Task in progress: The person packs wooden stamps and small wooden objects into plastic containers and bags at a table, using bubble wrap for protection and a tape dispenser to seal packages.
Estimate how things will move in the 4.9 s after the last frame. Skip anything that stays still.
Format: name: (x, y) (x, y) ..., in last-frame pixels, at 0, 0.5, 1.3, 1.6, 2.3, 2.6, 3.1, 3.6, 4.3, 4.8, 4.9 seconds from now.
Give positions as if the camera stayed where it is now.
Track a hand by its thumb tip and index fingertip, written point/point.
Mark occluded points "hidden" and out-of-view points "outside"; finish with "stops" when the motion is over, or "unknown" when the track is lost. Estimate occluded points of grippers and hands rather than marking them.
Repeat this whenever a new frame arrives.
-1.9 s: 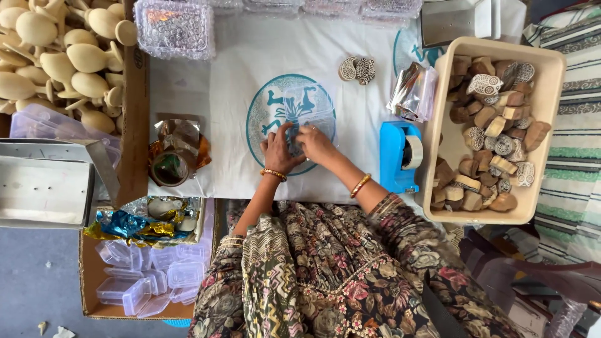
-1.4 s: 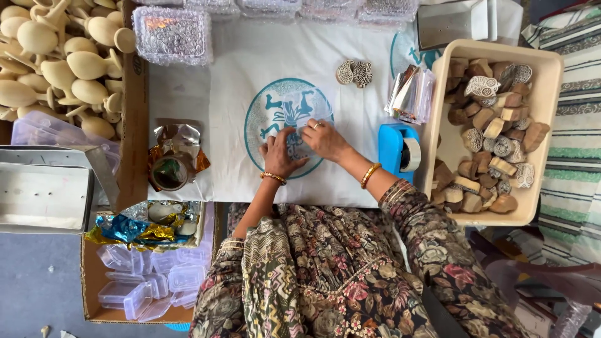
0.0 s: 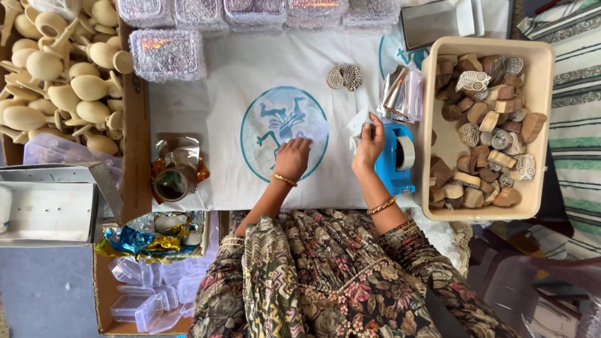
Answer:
clear plastic hinged box: (300, 127) (300, 127) (273, 126) (281, 135) (301, 134) (299, 149) (275, 139) (290, 139) (300, 102) (302, 91) (302, 91)
small white wiping cloth: (360, 127) (323, 121) (295, 129) (301, 115) (317, 118) (299, 124) (298, 115) (299, 123) (335, 134) stops
left hand: (310, 150)/(312, 145) (325, 150)/(325, 133) (310, 143)/(305, 127) (317, 163)/(317, 149) (317, 174)/(326, 163) (316, 172)/(328, 164) (317, 161)/(316, 149) (309, 168)/(323, 158) (297, 146)/(303, 123) (287, 148)/(289, 142) (287, 153)/(290, 146)
right hand: (366, 124)/(370, 113) (327, 98)/(312, 101) (299, 123)/(285, 118) (302, 116)/(289, 115) (314, 100)/(299, 103) (310, 116)/(293, 108) (317, 116)/(300, 95) (295, 151)/(295, 130) (333, 162)/(327, 140) (321, 139)/(321, 128) (312, 127)/(319, 105)

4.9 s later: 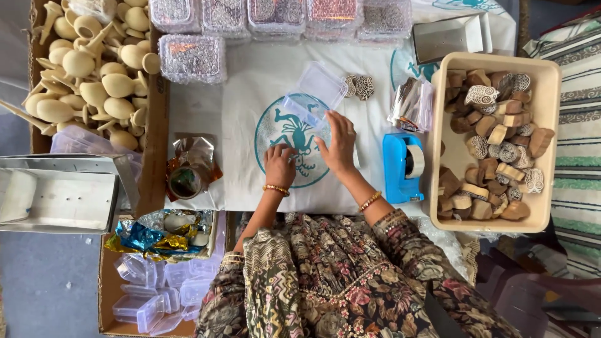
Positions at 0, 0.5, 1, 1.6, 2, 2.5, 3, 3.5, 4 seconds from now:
orange and silver foil sheet: (193, 153) (193, 153) (193, 153) (193, 153) (192, 157) (193, 159) (189, 161) (189, 162) (204, 162)
left hand: (292, 160)/(295, 154) (277, 172)/(280, 167) (252, 186)/(254, 180) (215, 179)/(208, 169) (217, 176)/(209, 167) (217, 178)/(211, 168) (213, 179)/(208, 166) (214, 180)/(207, 168) (211, 180)/(197, 166)
right hand: (318, 136)/(326, 114) (319, 139)/(315, 136) (317, 144)/(303, 131) (235, 150)/(225, 142) (205, 147)/(195, 140) (206, 146)/(196, 141) (201, 154)/(202, 155) (200, 162)/(195, 157) (208, 156)/(210, 151)

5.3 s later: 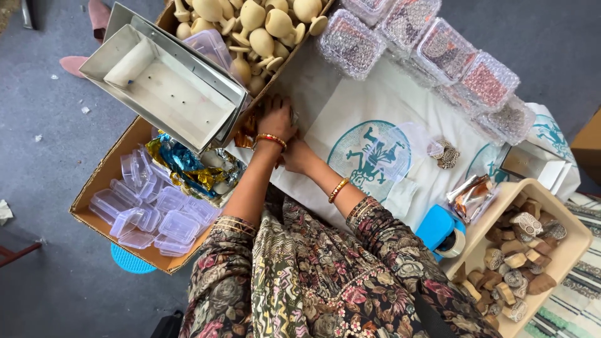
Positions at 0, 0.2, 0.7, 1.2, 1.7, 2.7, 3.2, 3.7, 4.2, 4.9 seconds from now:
clear plastic hinged box: (408, 147) (408, 147) (408, 147) (408, 147) (408, 147) (408, 147) (408, 147) (408, 147) (408, 147) (404, 160)
orange and silver foil sheet: (287, 134) (289, 135) (300, 151) (357, 161) (390, 177) (394, 184) (394, 173) stops
left hand: (294, 127)/(289, 99) (293, 128)/(290, 103) (309, 125)/(311, 112) (348, 156)/(350, 153) (381, 161)/(383, 160) (375, 159)/(385, 165) (371, 173)/(383, 160) (387, 155)/(388, 156) (381, 158)/(389, 142) (379, 164)/(388, 160)
right hand: (277, 159)/(272, 143) (282, 159)/(278, 147) (316, 153)/(316, 151) (382, 155)/(391, 145) (407, 179)/(408, 177) (428, 193)/(424, 187) (408, 184)/(412, 184) (405, 184)/(408, 178) (401, 176)/(402, 178) (395, 182)/(413, 173)

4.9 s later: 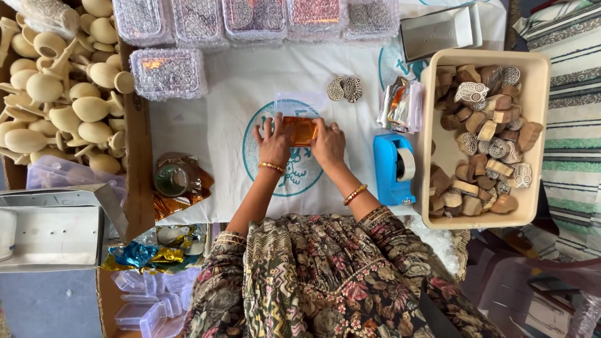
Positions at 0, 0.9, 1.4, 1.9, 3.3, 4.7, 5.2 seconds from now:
owl-shaped carved wooden stamp: (352, 89) (352, 89) (352, 89) (352, 89) (288, 129) (283, 129) (282, 126)
left hand: (284, 138)/(290, 128) (286, 138)/(283, 121) (291, 148)/(287, 141) (285, 148)/(287, 138) (273, 157)/(278, 139) (282, 152)/(293, 132) (276, 155)/(288, 128)
right hand: (310, 140)/(315, 122) (303, 150)/(304, 137) (304, 154)/(308, 143) (306, 151)/(308, 140) (285, 143)/(285, 115) (302, 157)/(306, 144) (338, 109)/(333, 98)

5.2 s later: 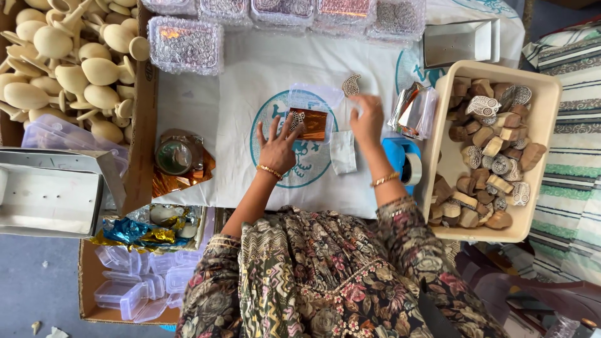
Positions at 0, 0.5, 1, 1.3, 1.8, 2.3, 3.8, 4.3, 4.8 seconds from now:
clear plastic hinged box: (312, 112) (312, 112) (312, 112) (312, 112) (312, 117) (309, 126) (301, 124) stops
orange and silver foil sheet: (308, 125) (308, 125) (308, 125) (308, 125) (308, 125) (309, 127) (300, 123) stops
paisley carved wooden stamp: (350, 86) (356, 101) (317, 127) (319, 126) (319, 126) (321, 126) (312, 125) stops
left hand: (287, 149)/(302, 123) (283, 158)/(288, 130) (282, 158)/(286, 130) (283, 158)/(286, 129) (287, 156)/(284, 127) (276, 155)/(282, 127) (286, 162)/(291, 133) (287, 160)/(288, 132) (291, 164)/(292, 132)
right hand: (355, 111)/(352, 99) (349, 110)/(360, 89) (315, 140)/(317, 114) (330, 129)/(340, 108) (326, 121)/(339, 90) (310, 161)/(313, 142) unknown

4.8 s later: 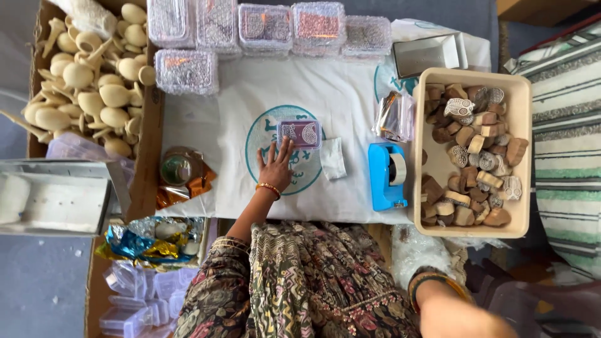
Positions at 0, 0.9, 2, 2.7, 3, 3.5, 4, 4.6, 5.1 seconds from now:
owl-shaped carved wooden stamp: (288, 134) (294, 132) (301, 135) stops
piece of clear bubble wrap: hidden (419, 263) (419, 263) (422, 269) (414, 264) (402, 260) (401, 259) (378, 268) (370, 239)
left hand: (291, 173)/(290, 142) (290, 175)/(297, 147) (328, 198)/(345, 179) (387, 267)/(392, 262) (406, 265)/(404, 245) (391, 263)/(382, 250) (383, 263)/(387, 256) (367, 253)/(369, 254) (377, 256)/(375, 253)
right hand: (442, 333)/outside (367, 243)/(367, 240) (389, 261)/(403, 259) (415, 270)/(420, 271) (400, 275)/(407, 273) (411, 275)/(414, 263) (421, 275)/(431, 262) (405, 275)/(406, 265) (393, 274)/(397, 261)

